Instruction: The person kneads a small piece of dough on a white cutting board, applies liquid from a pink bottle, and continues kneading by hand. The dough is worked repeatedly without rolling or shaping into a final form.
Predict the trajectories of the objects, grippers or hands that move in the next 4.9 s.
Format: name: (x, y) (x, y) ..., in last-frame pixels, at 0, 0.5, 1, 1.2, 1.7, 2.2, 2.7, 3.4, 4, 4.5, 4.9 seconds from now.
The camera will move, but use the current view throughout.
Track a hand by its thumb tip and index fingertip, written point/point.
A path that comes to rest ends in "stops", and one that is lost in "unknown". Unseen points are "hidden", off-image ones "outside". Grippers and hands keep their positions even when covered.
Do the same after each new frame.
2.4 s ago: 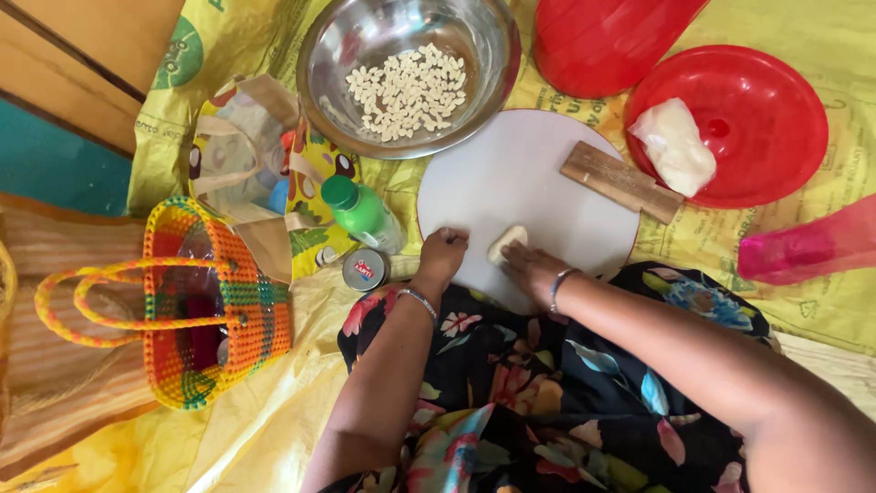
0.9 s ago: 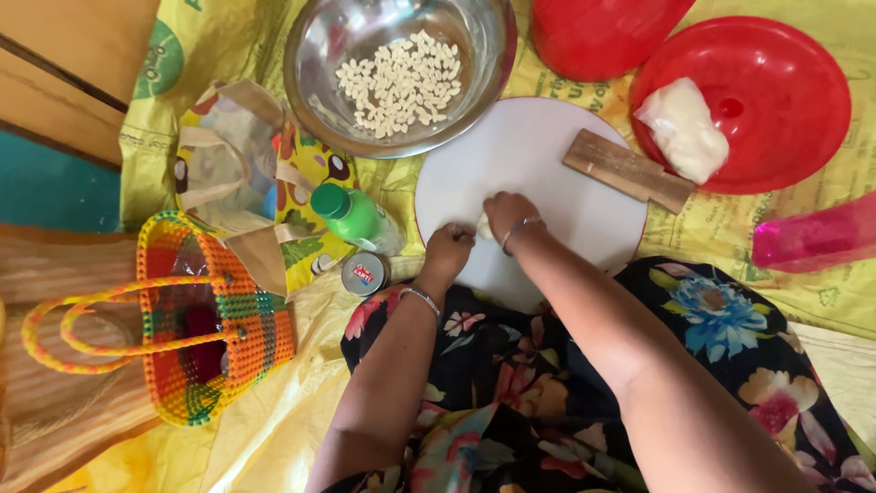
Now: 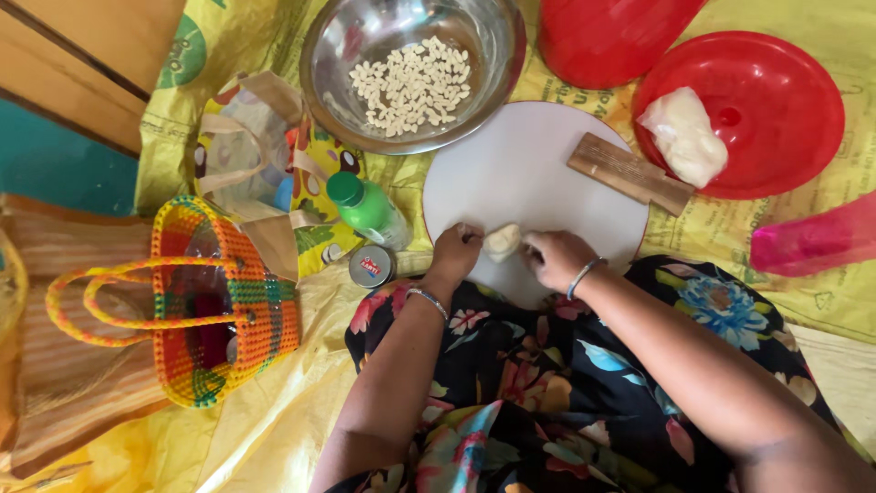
small piece of pale dough: (502, 241) (500, 234) (476, 231) (482, 235) (495, 244) (525, 252) (524, 240) (519, 233) (514, 239) (509, 244) (467, 245)
left hand: (477, 237)/(478, 235) (482, 235)/(487, 231) (458, 232)/(462, 225) (465, 236)/(466, 227) (476, 242)/(477, 236) (491, 233)/(494, 236) (485, 220)/(491, 216) (497, 210)/(521, 203) (467, 218)/(472, 215) (443, 211)/(470, 210) (441, 210)/(482, 195)
right hand: (527, 257)/(529, 250) (490, 262)/(496, 243) (473, 236)/(485, 226) (475, 237)/(486, 226) (506, 275)/(498, 259) (500, 276)/(516, 281) (494, 256)/(508, 285) (488, 260)/(494, 258) (498, 259)/(499, 247) (516, 241)/(496, 235) (465, 246)/(461, 204)

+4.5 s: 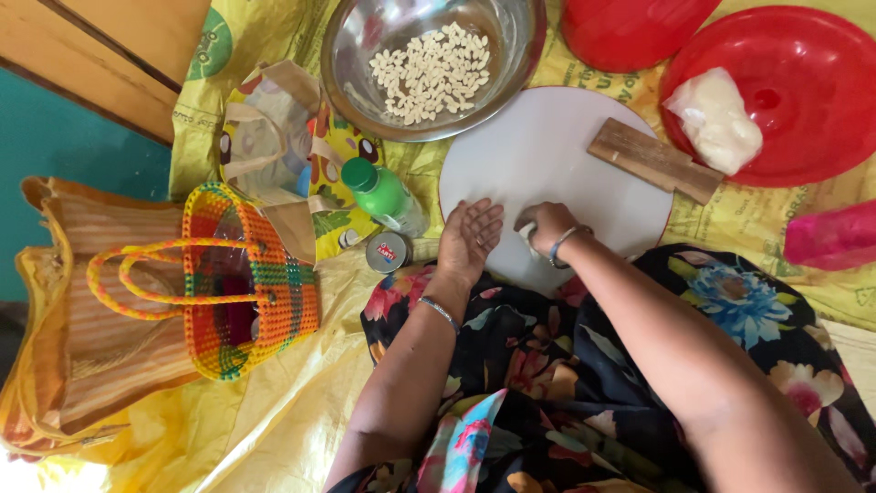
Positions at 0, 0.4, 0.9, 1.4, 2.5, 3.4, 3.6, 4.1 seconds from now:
small piece of pale dough: (530, 237) (483, 237) (490, 238) (486, 245) (471, 274) (494, 258) stops
left hand: (462, 202)/(489, 201) (457, 201)/(501, 186) (484, 209)/(502, 199) (476, 203)/(488, 220) (435, 211)/(474, 188) (461, 209)/(507, 244) (464, 210)/(496, 243) (461, 208)/(511, 229)
right hand: (536, 234)/(516, 228) (480, 238)/(478, 195) (494, 222)/(494, 186) (578, 165)/(520, 186) (461, 290)/(481, 245) (513, 198)/(507, 191) (512, 219)/(508, 209) (498, 236)/(498, 230)

